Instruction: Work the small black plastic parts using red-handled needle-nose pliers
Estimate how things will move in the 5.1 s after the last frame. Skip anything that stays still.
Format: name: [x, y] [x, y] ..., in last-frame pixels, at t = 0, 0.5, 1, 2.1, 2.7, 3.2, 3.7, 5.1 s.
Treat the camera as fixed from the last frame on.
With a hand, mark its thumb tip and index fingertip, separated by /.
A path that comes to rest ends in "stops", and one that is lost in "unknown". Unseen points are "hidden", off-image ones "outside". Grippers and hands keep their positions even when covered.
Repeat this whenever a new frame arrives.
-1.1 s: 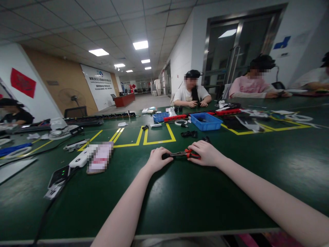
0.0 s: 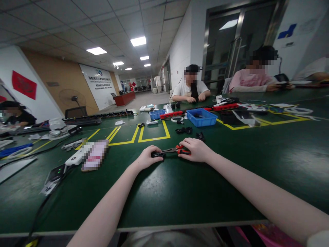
left hand: [162, 159]/[162, 154] [163, 159]/[163, 153] [166, 161]/[164, 147] [165, 157]/[160, 156] [165, 161]/[163, 154] [166, 159]/[164, 156] [166, 159]/[167, 153] [166, 159]/[163, 153]
right hand: [179, 155]/[179, 146] [179, 156]/[179, 147] [178, 156]/[178, 147] [183, 152]/[178, 146] [184, 155]/[179, 149] [185, 150]/[177, 143] [184, 148]/[179, 142] [181, 152]/[179, 146]

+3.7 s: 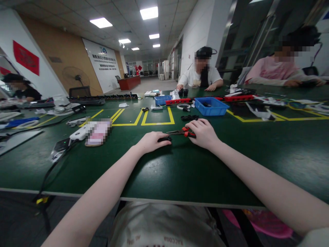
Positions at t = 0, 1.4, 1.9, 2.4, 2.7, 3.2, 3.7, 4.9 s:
left hand: [171, 142]/[171, 138] [170, 143]/[167, 137] [170, 143]/[169, 139] [170, 143]/[168, 140] [170, 145]/[167, 141] [166, 142]/[170, 136] [164, 141]/[169, 129] [170, 142]/[173, 133]
right hand: [190, 134]/[186, 128] [186, 138]/[184, 132] [187, 139]/[185, 132] stops

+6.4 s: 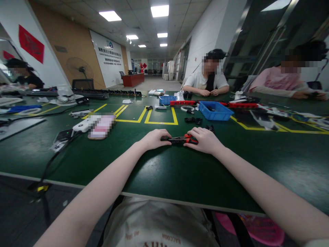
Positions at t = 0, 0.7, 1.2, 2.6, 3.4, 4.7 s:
red-handled needle-nose pliers: [185, 139] [184, 139] [184, 139] [188, 133] stops
left hand: [171, 144]/[172, 140] [172, 144]/[173, 139] [171, 145]/[169, 140] [165, 141]/[173, 134] [174, 144]/[176, 140] [171, 140]/[174, 135]
right hand: [184, 144]/[188, 136] [184, 144]/[187, 136] [184, 144]/[187, 136] [187, 138]/[191, 130] stops

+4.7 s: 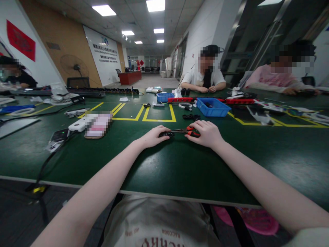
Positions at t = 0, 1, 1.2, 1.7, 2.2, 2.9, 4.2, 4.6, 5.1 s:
right hand: [186, 135]/[190, 128] [186, 137]/[189, 130] [185, 137]/[189, 131] [185, 138]/[187, 131] [184, 138]/[188, 130] [185, 137]/[189, 132] [186, 137]/[186, 120] [186, 139]/[185, 132] [185, 139]/[187, 134]

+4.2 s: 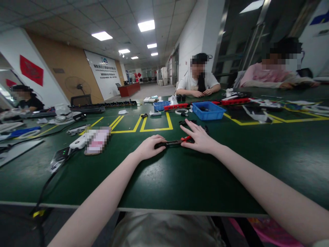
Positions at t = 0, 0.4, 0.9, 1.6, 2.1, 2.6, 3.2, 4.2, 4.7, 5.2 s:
left hand: [165, 147]/[168, 143] [165, 144]/[168, 145] [166, 143]/[166, 145] [167, 148]/[168, 143] [168, 152]/[169, 145] stops
right hand: [181, 144]/[180, 127] [182, 147]/[181, 139] [181, 146]/[183, 141] [184, 144]/[186, 138] [181, 146]/[183, 139] [182, 147]/[183, 140] [181, 147]/[183, 140] [181, 147]/[182, 141] [184, 144]/[185, 138] [182, 148]/[181, 139]

